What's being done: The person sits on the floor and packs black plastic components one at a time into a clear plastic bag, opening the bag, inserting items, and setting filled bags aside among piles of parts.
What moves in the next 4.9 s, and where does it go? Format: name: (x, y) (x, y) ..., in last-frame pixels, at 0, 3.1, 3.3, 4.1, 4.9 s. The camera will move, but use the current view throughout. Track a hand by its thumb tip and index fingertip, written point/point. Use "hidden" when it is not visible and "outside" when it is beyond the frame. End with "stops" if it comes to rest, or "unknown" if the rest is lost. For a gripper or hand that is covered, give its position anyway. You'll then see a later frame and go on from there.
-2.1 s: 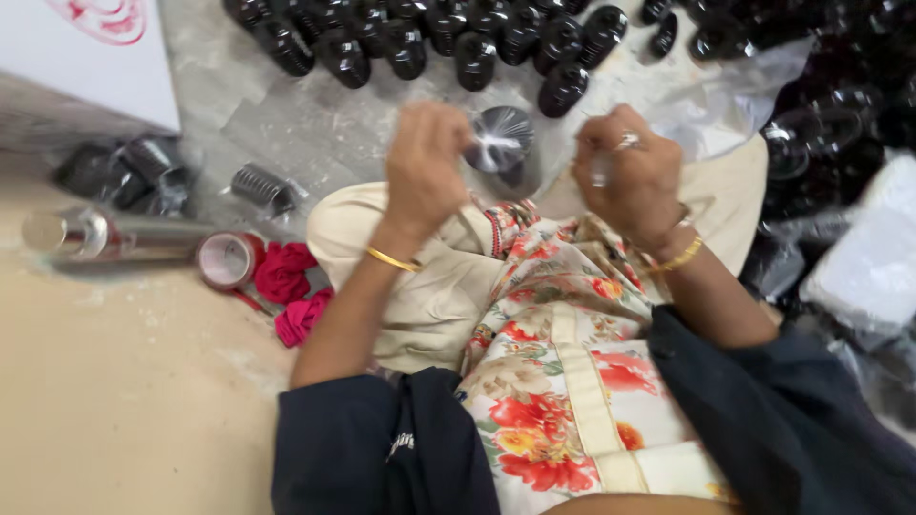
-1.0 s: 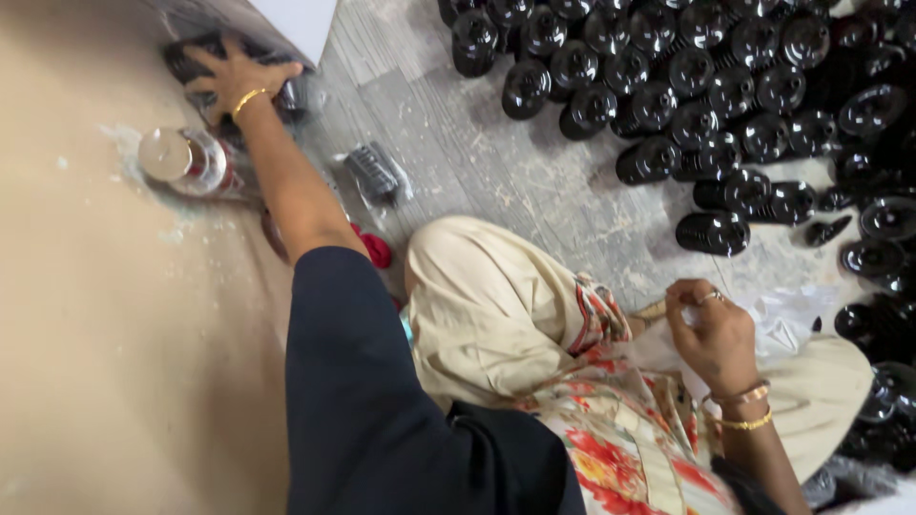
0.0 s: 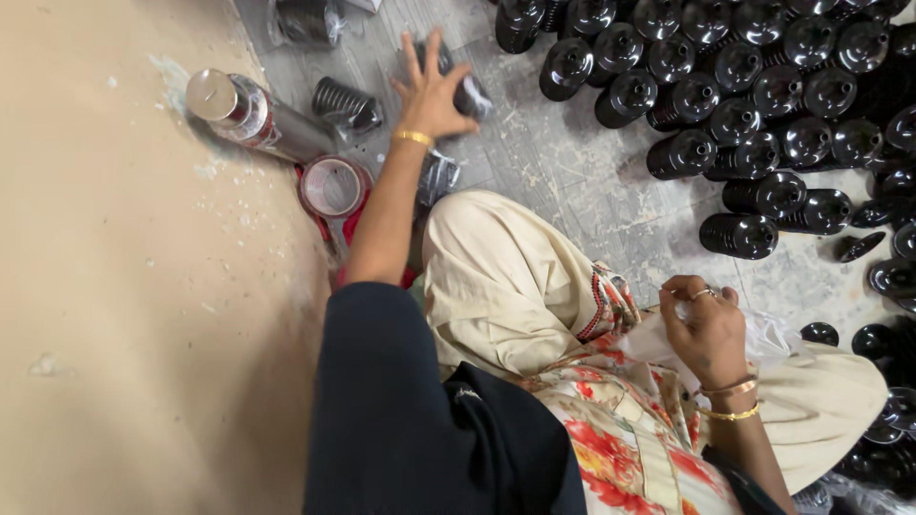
bunch of clear plastic bags: (708, 338) (712, 320) (721, 326) (674, 358) (690, 388)
right hand: (664, 295)/(672, 291) (641, 297)/(645, 290) (646, 301)/(651, 296) (683, 331)/(685, 309) (718, 359)/(717, 337)

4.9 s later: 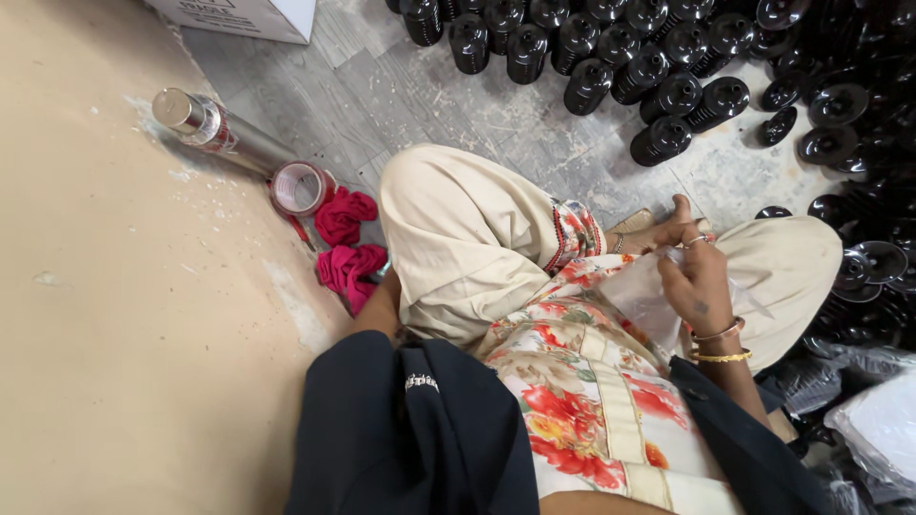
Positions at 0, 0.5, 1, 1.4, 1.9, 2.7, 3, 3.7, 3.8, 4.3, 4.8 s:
bunch of clear plastic bags: (651, 293) (647, 297) (654, 299) (654, 278) (630, 281) (688, 311) (769, 374) (698, 346) (694, 344) (700, 312) (663, 258)
left hand: (438, 244)/(435, 215) (400, 191)/(386, 166) (413, 230)/(409, 224) (395, 228)/(392, 228) (542, 201)/(542, 193) (704, 261)/(699, 251) (818, 358)/(820, 345) outside outside outside (622, 115)/(625, 84)
right hand: (667, 260)/(660, 239) (666, 260)/(660, 241) (672, 260)/(667, 247) (674, 257)/(686, 230) (658, 239)/(665, 247) (718, 270)/(716, 265) (810, 337)/(806, 333) (748, 311)/(726, 304) (729, 302)/(724, 300) (736, 287)/(737, 274) (701, 229)/(707, 222)

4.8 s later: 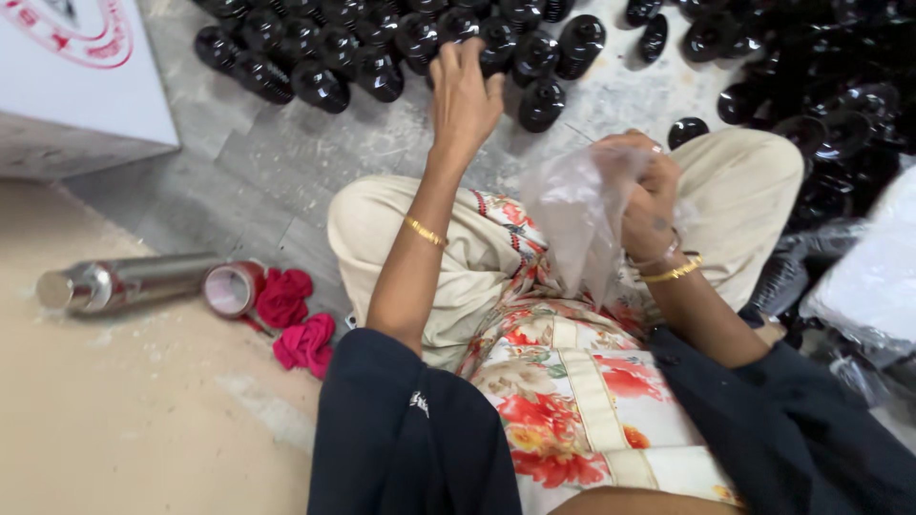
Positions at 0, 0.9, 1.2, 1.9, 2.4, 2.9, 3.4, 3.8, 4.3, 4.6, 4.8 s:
bunch of clear plastic bags: (580, 207) (552, 174) (549, 189) (551, 192) (544, 250) (520, 223) (524, 220) (564, 187) (660, 109) (590, 255) (608, 246)
clear plastic bag: hidden (539, 150) (546, 154) (548, 158) (510, 205) (496, 154) (503, 163) (513, 183) (485, 160) (531, 176) (547, 176)
stack of black plastic parts: (455, 60) (480, 108) (491, 128) (491, 128) (491, 128) (491, 128) (502, 148) (500, 199) (472, 187) (517, 201) (519, 205)
left hand: (490, 73)/(475, 41) (532, 127)/(528, 110) (539, 130)/(539, 130) (535, 141)/(541, 144) (479, 195)/(475, 166) (477, 104)/(476, 104) (491, 112)/(494, 122) (482, 171)/(487, 166) (452, 165)/(448, 149) (522, 241)/(540, 228) (535, 232)/(554, 221)
right hand: (605, 162)/(607, 153) (568, 127)/(570, 120) (564, 119)/(561, 126) (572, 112)/(562, 127) (545, 186)/(565, 195) (521, 120)/(526, 131) (516, 139)/(520, 129) (526, 115)/(524, 127) (546, 150)/(541, 149) (559, 140)/(557, 155) (574, 133)/(572, 152)

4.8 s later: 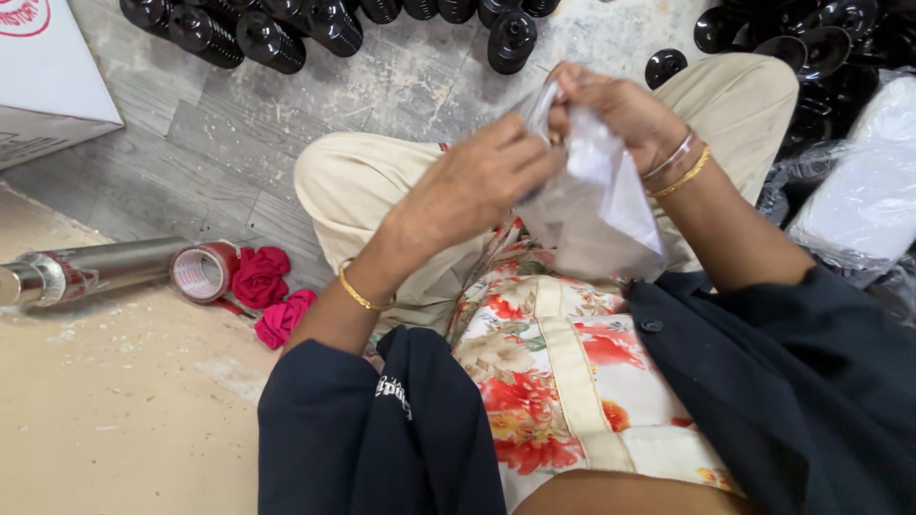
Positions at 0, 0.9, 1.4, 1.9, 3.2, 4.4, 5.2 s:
bunch of clear plastic bags: (601, 193) (585, 200) (608, 181) (742, 80) (618, 174) (726, 82) (581, 210)
clear plastic bag: (535, 126) (533, 181) (540, 182) (564, 107) (548, 124) (568, 104) (530, 120)
stack of black plastic parts: (523, 134) (560, 151) (575, 143) (582, 42) (552, 93) (556, 40) (506, 70)
left hand: (528, 184)/(546, 170) (529, 131)/(541, 120) (530, 137)/(554, 115) (547, 137)/(562, 112) (551, 170)/(561, 151) (550, 139)/(553, 116) (544, 160)/(546, 153)
right hand: (558, 78)/(558, 98) (562, 119)/(558, 133) (579, 106)/(572, 105) (578, 117)/(597, 99) (576, 117)/(574, 123) (570, 123)/(603, 102) (562, 154)/(546, 136)

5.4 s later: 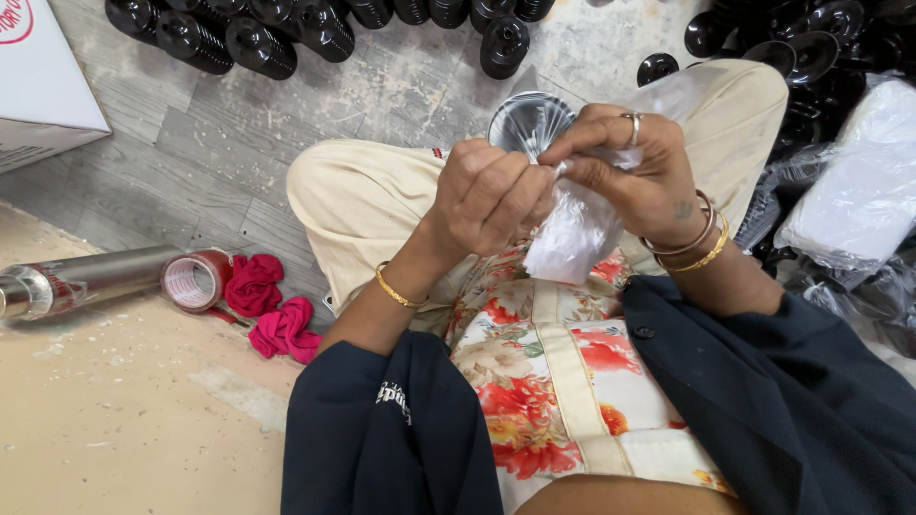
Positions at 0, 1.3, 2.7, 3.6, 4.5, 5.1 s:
bunch of clear plastic bags: (577, 226) (623, 163) (601, 154) (563, 145) (543, 164) (516, 185)
clear plastic bag: hidden hidden hidden (529, 112) (537, 132) (487, 140)
right hand: (561, 169)/(551, 153) (588, 116)/(592, 115) (603, 117)/(596, 101) (572, 90)/(593, 87) (585, 69)/(573, 98) (516, 112)/(532, 108)

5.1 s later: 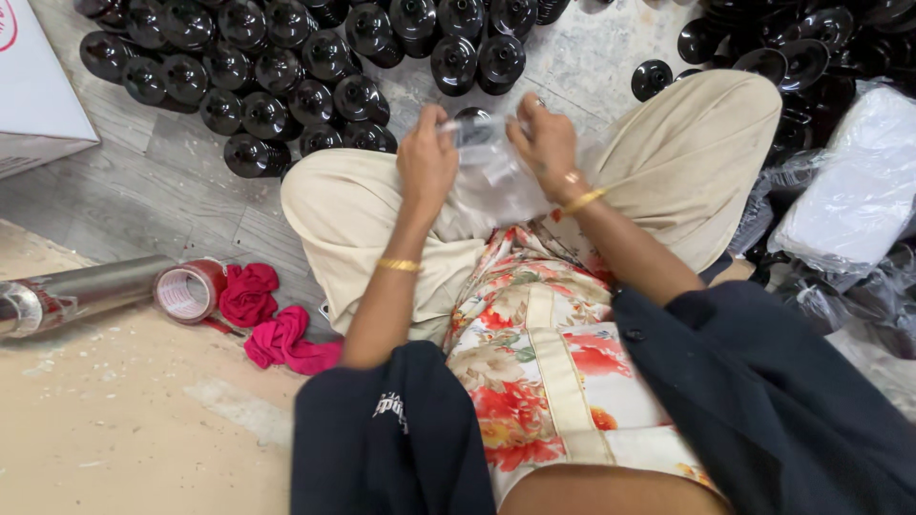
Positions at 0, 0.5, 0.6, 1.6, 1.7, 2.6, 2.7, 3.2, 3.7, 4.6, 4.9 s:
bunch of clear plastic bags: (508, 193) (516, 192) (513, 190) (706, 78) (699, 91) (612, 156) (626, 142) (650, 135) (671, 148) (572, 197) (575, 229)
clear plastic bag: (479, 150) (473, 144) (471, 139) (480, 145) (472, 140) (503, 185) (510, 170) (519, 149) (525, 162) (525, 144) (540, 211)
stack of black plastic parts: (472, 129) (473, 142) (470, 136) (477, 159) (466, 151) (502, 200) (511, 176) (519, 158) (521, 172) (521, 152) (536, 225)
left hand: (446, 132)/(442, 120) (448, 110)/(447, 123) (449, 103)/(454, 112) (438, 142)/(444, 122) (440, 144)/(441, 130) (504, 159)/(509, 140) (501, 160)/(512, 140) (507, 172)/(520, 152) (516, 173)/(524, 155) (516, 200)/(527, 179) (534, 198)/(548, 183)
right hand: (507, 124)/(523, 121) (486, 127)/(493, 125) (484, 120)/(489, 119) (536, 141)/(522, 118) (546, 135)/(538, 122) (526, 157)/(523, 167) (526, 164)/(525, 166) (536, 170)/(542, 155) (546, 158)/(537, 125) (572, 132)/(568, 130) (549, 161)/(550, 163)

